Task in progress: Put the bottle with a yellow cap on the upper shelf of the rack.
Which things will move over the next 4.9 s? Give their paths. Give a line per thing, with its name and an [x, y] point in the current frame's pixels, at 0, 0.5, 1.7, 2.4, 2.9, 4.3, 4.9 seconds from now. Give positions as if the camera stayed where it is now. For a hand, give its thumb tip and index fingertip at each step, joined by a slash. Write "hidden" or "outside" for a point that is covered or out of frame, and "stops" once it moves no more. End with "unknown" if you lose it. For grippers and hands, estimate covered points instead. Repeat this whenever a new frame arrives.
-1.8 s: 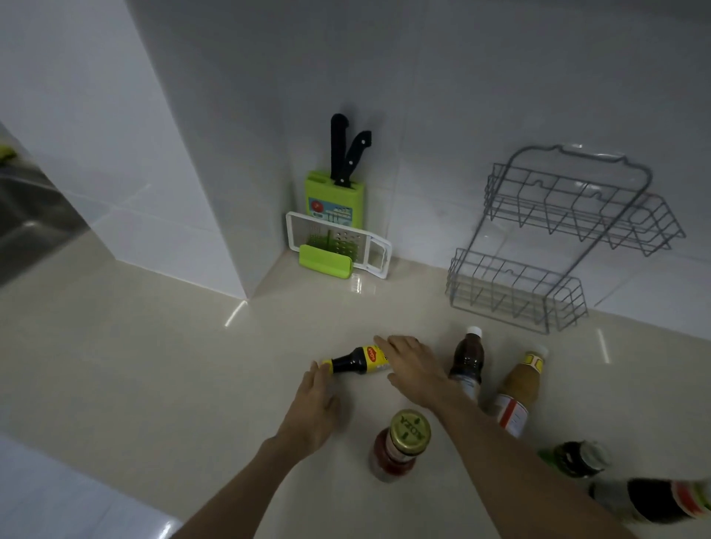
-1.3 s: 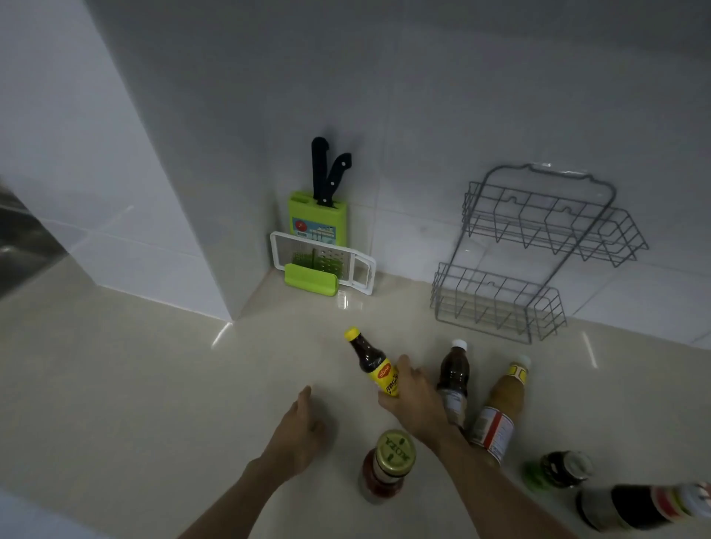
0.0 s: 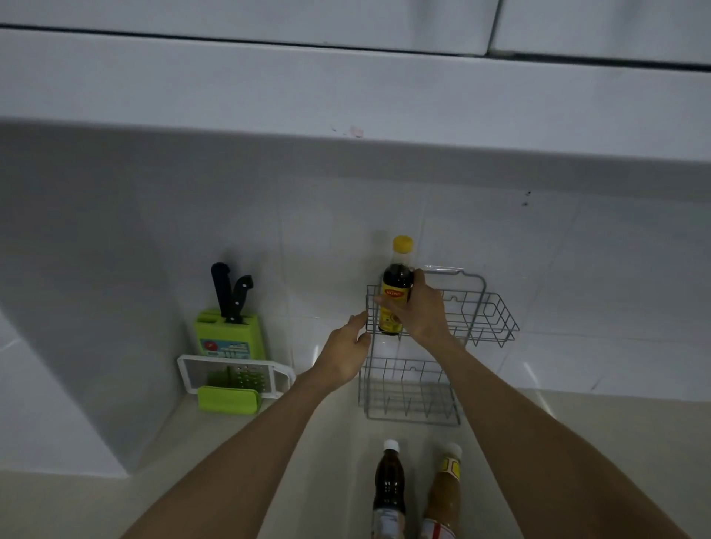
dark sauce bottle with yellow cap: [396, 290] [383, 290] [432, 322] [427, 318] [424, 318] [394, 284] [390, 288]
left hand: [365, 332]/[364, 310] [361, 334]/[366, 310] [393, 405]/[376, 391] [376, 347]/[358, 328] [382, 333]/[368, 310] stops
right hand: [373, 297]/[401, 281] [365, 302]/[389, 283] [418, 397]/[481, 367] [431, 313]/[450, 296] [426, 328]/[436, 310] [391, 266]/[403, 262] [380, 276]/[392, 270]

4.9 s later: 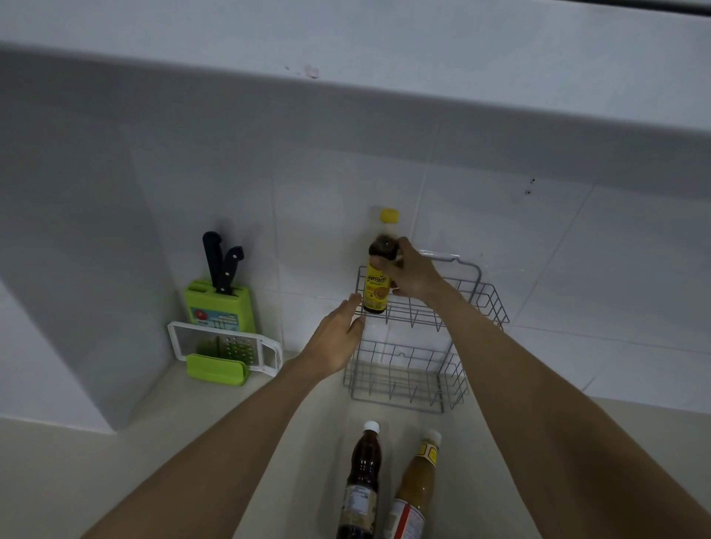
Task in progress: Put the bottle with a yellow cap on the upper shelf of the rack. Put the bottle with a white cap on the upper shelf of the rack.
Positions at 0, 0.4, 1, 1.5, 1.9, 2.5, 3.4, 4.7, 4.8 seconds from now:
brown bottle with white cap: [362, 487] [362, 487] [362, 487] [362, 487] [362, 487] [361, 490] [435, 351] [412, 279] [411, 278]
left hand: [361, 315]/[359, 291] [355, 318]/[355, 291] [352, 322]/[353, 293] [346, 323]/[341, 298] [353, 386]/[345, 368] [340, 450]/[342, 468] [364, 352]/[357, 326] [373, 325]/[361, 290] [372, 325]/[361, 291]
right hand: [370, 256]/[385, 251] [366, 270]/[374, 262] [358, 298]/[376, 273] [370, 295]/[397, 261] [407, 373]/[420, 354] [341, 480]/[377, 455] [418, 344]/[429, 317] [400, 277]/[418, 259] [396, 276]/[412, 260]

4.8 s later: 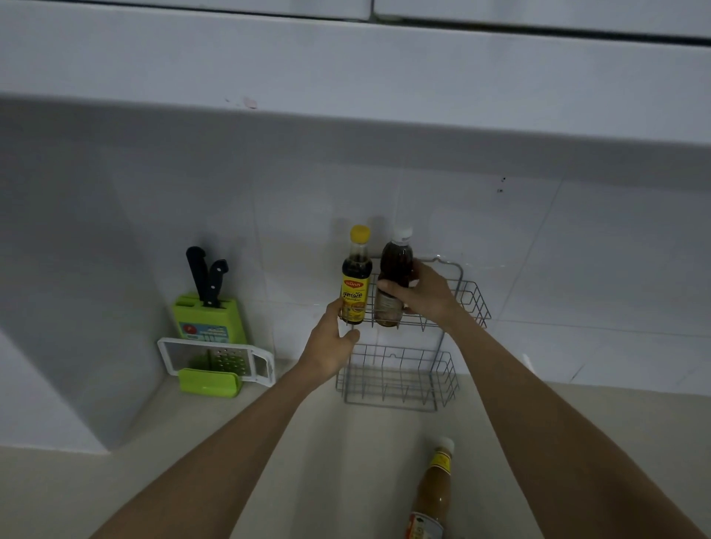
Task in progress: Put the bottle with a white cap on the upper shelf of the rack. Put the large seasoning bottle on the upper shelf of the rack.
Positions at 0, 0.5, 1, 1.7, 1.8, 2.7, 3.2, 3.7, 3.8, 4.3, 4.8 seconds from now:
large tan seasoning bottle: [431, 503] [431, 503] [431, 503] [431, 503] [431, 503] [431, 503] [431, 503] [425, 537] [424, 535] [424, 526] [431, 450]
left hand: [356, 329]/[345, 296] [355, 326]/[345, 295] [355, 326]/[346, 291] [356, 325]/[344, 289] [355, 325]/[344, 289] [352, 325]/[343, 290] [351, 358]/[336, 330] [372, 484]/[360, 452] [370, 495]/[359, 464] [369, 495]/[360, 467] [369, 446]/[363, 416]
right hand: [377, 280]/[394, 263] [379, 284]/[391, 264] [375, 295]/[394, 271] [372, 282]/[386, 266] [374, 282]/[388, 265] [369, 280]/[381, 269] [412, 309]/[423, 301] [413, 473]/[437, 451] [418, 483]/[449, 457] [424, 478]/[448, 474] [423, 419]/[450, 404]

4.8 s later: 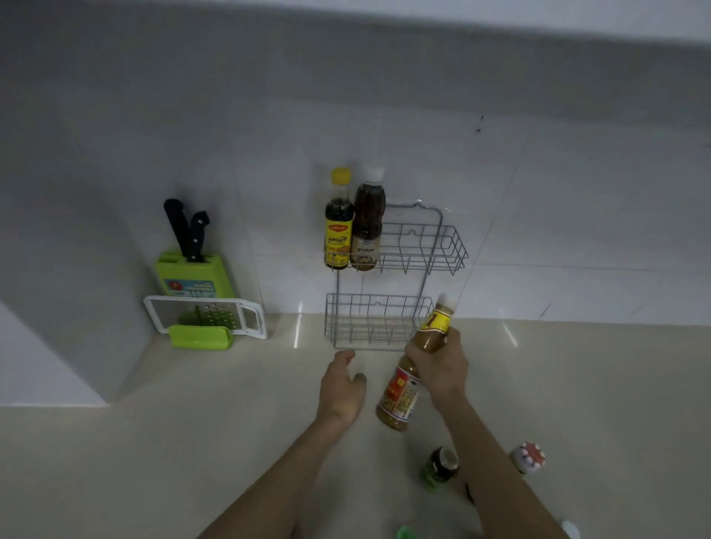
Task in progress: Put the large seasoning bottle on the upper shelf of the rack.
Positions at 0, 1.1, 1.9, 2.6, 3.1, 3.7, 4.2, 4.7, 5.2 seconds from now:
large tan seasoning bottle: [416, 367] [412, 199] [405, 209] stops
left hand: [359, 373]/[353, 349] [354, 280]/[328, 234] [351, 274]/[326, 233] [351, 273]/[333, 231] [350, 274]/[332, 232] [345, 274]/[330, 234] [354, 277]/[334, 233] [335, 292]/[319, 258] [262, 407]/[276, 386]
right hand: [408, 346]/[432, 333] [400, 207]/[418, 169] [391, 219]/[404, 196] [392, 220]/[399, 198] [384, 222]/[400, 204] [387, 226]/[406, 206] [386, 228]/[408, 209] [389, 239]/[420, 215] [317, 399]/[323, 369]

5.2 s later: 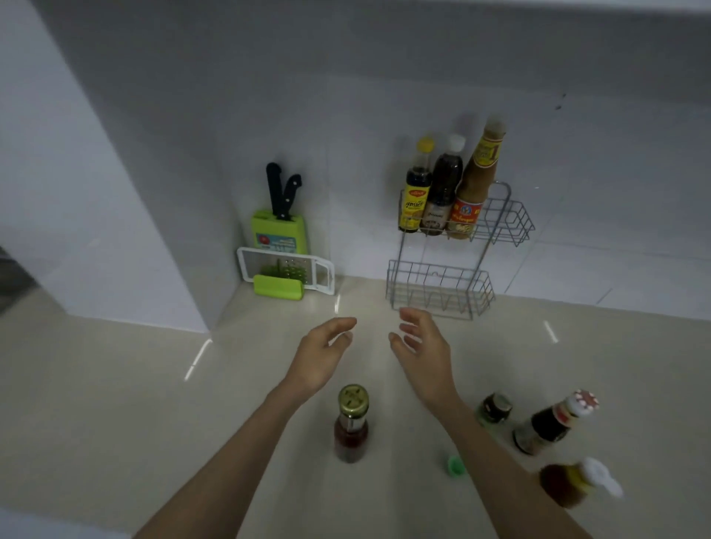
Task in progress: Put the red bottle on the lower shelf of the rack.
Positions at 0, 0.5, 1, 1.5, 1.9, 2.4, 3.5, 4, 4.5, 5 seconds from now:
red sauce bottle with gold cap: [352, 427] [350, 430] [348, 438] [357, 429] [352, 419] [351, 420] [369, 377] [395, 326] [413, 267] [409, 270]
left hand: [347, 336]/[358, 322] [361, 452]/[359, 431] [366, 446]/[366, 430] [376, 429]/[376, 425] [373, 421]/[375, 415] [372, 425]/[370, 415] [379, 409]/[372, 361] [399, 356]/[391, 318] [383, 309]/[381, 275] [390, 308]/[386, 279]
right hand: [392, 335]/[398, 312] [331, 418]/[344, 389] [346, 411]/[358, 387] [341, 372]/[356, 357] [346, 364]/[345, 347] [358, 363]/[389, 362] [356, 346]/[387, 339] [387, 309]/[405, 293] [403, 270]/[416, 257] [399, 258]/[416, 250]

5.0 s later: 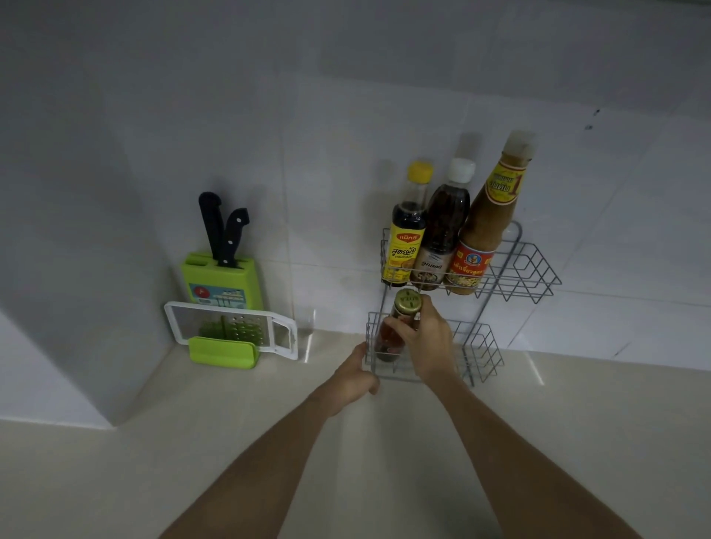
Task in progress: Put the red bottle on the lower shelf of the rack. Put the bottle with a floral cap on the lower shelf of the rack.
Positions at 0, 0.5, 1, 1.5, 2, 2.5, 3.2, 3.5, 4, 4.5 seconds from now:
red sauce bottle with gold cap: [398, 327] [390, 329] [385, 328] stops
left hand: [376, 386]/[369, 341] [383, 390]/[376, 345] [381, 393]/[374, 343] [369, 390]/[353, 352] [427, 501]/[423, 439] outside/[487, 520] outside outside/[490, 533] outside outside
right hand: [387, 318]/[408, 305] [381, 305]/[401, 304] [377, 315]/[396, 308] [402, 364]/[418, 354] [531, 481]/[532, 456] [580, 533]/[564, 494] [611, 537]/[593, 496] outside/[587, 504] outside/[579, 508] outside

